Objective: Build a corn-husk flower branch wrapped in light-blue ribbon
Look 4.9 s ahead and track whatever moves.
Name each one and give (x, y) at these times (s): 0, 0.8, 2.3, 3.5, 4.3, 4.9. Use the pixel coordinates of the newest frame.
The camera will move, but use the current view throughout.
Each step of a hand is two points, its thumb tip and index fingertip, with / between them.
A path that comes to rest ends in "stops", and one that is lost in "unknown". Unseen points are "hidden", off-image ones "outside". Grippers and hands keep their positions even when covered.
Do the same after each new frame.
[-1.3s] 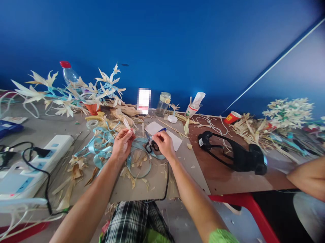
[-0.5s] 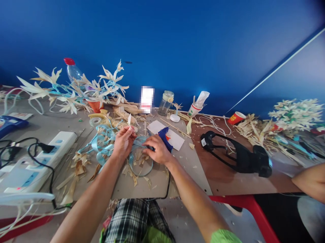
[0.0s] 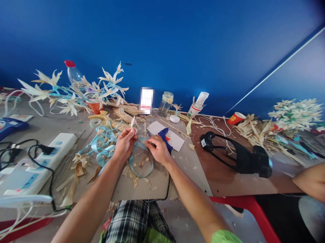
small white corn-husk bud: (133, 122) (152, 134) (151, 135) (152, 135) (151, 135) (150, 136)
left hand: (136, 131)/(134, 132) (150, 140)/(150, 141) (151, 140)/(149, 140) (150, 141)/(150, 139) (149, 140)/(149, 140) (146, 140)/(148, 139)
right hand: (146, 144)/(144, 144) (154, 136)/(153, 136) (154, 136)/(155, 139) (154, 136)/(156, 140) (152, 137)/(154, 138) (150, 139)/(152, 141)

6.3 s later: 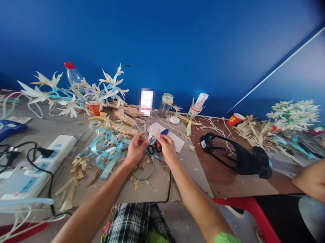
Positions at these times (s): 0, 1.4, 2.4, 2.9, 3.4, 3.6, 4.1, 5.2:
small white corn-husk bud: (150, 134) (150, 134) (149, 136) (149, 135) (145, 130) (146, 130) (150, 134) (143, 130)
left hand: (149, 140)/(146, 132) (150, 141)/(149, 138) (148, 141)/(148, 141) (148, 140)/(147, 140) (146, 138)/(144, 138) (146, 139)/(144, 138) (150, 141)/(148, 140) (144, 138)/(143, 138)
right hand: (158, 136)/(157, 139) (153, 139)/(153, 145) (151, 141)/(152, 145) (154, 140)/(155, 144) (164, 135)/(165, 139) (166, 132)/(163, 138) (156, 136)/(154, 137) (164, 138)/(160, 136)

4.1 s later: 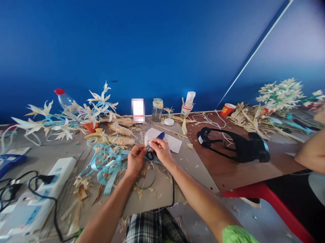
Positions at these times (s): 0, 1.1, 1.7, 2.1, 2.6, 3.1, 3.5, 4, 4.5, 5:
small white corn-husk bud: (146, 141) (138, 139) (133, 138) (135, 139) (133, 142) (133, 142) (132, 142) (133, 144) (132, 142) (133, 141)
dried corn husk bundle: (123, 122) (123, 122) (123, 122) (123, 122) (124, 122) (122, 121) (126, 113) (122, 118) (126, 120) (130, 108)
left hand: (147, 148)/(145, 147) (141, 147)/(140, 147) (135, 145)/(136, 146) stops
right hand: (150, 143)/(150, 144) (160, 143)/(156, 142) (158, 140)/(155, 144) (143, 130)/(144, 127) (131, 124)/(130, 119) (127, 121)/(129, 124) (138, 118)/(140, 124) (133, 128)/(136, 132) (135, 132)/(138, 132) (139, 123)/(141, 124)

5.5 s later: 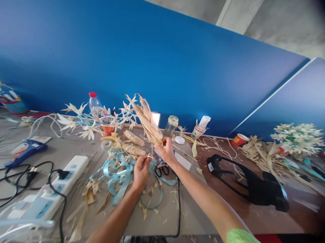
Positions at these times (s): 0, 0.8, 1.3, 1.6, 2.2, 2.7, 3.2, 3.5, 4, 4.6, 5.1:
dried corn husk bundle: (149, 124) (149, 141) (162, 145) (169, 144) (172, 144) (171, 145) (176, 143) (177, 143) (175, 143) (172, 143) (162, 147)
left hand: (150, 158)/(151, 159) (149, 158)/(149, 158) (147, 157)/(146, 157) (148, 155)/(147, 156) (155, 161)/(154, 161) (154, 162)/(155, 164) (152, 164)/(152, 165) (152, 165)/(152, 166) (152, 164)/(151, 167) (153, 160)/(154, 161) (157, 160)/(154, 157)
right hand: (156, 145)/(162, 142) (159, 158)/(161, 154) (166, 149)/(164, 147) (173, 147)/(170, 146) (175, 147)/(172, 145) (174, 147)/(172, 145) (179, 146)/(177, 145) (180, 146)/(178, 144) (178, 147)/(176, 145) (175, 148)/(173, 145) (167, 153)/(166, 150)

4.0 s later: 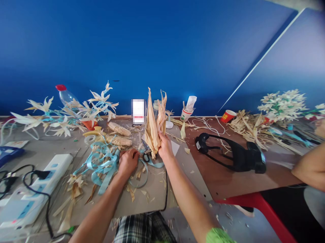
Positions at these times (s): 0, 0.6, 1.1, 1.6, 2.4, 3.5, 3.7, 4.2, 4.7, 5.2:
dried corn husk bundle: (154, 128) (151, 128) (141, 133) (149, 130) (150, 131) (133, 132) (128, 132) (124, 132) (121, 135) (112, 134)
single long corn husk leaf: hidden hidden hidden hidden hidden hidden (145, 122) (150, 129) (143, 137) (156, 131)
left hand: (138, 153)/(138, 155) (136, 148)/(138, 149) (139, 148)/(138, 145) (137, 148)/(138, 144) (135, 149)/(137, 148) (145, 154)/(142, 141) (141, 149)/(139, 143) (136, 146)/(137, 143) (140, 148)/(144, 148) (135, 147)/(136, 150)
right hand: (160, 132)/(159, 130) (157, 133)/(156, 131) (148, 139)/(148, 136) (156, 134)/(154, 133) (154, 134)/(150, 138) (142, 143)/(148, 141) (146, 141)/(148, 140) (149, 139)/(150, 140) (146, 140)/(146, 143) (160, 137)/(156, 138)

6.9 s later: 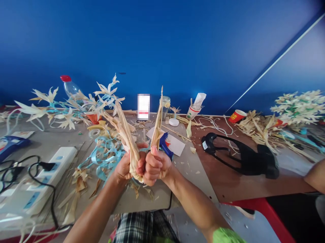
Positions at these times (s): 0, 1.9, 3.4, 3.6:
dried corn husk bundle: (125, 135) (120, 101) (130, 104) (130, 104)
single long corn husk leaf: (158, 126) (140, 85) (152, 136) (154, 139)
left hand: (136, 153)/(144, 149) (136, 142)/(138, 146) (149, 149)/(148, 153) (151, 150)/(150, 155)
right hand: (154, 145)/(159, 166) (131, 102)/(135, 103) (155, 136)/(156, 133) (158, 134)/(159, 134)

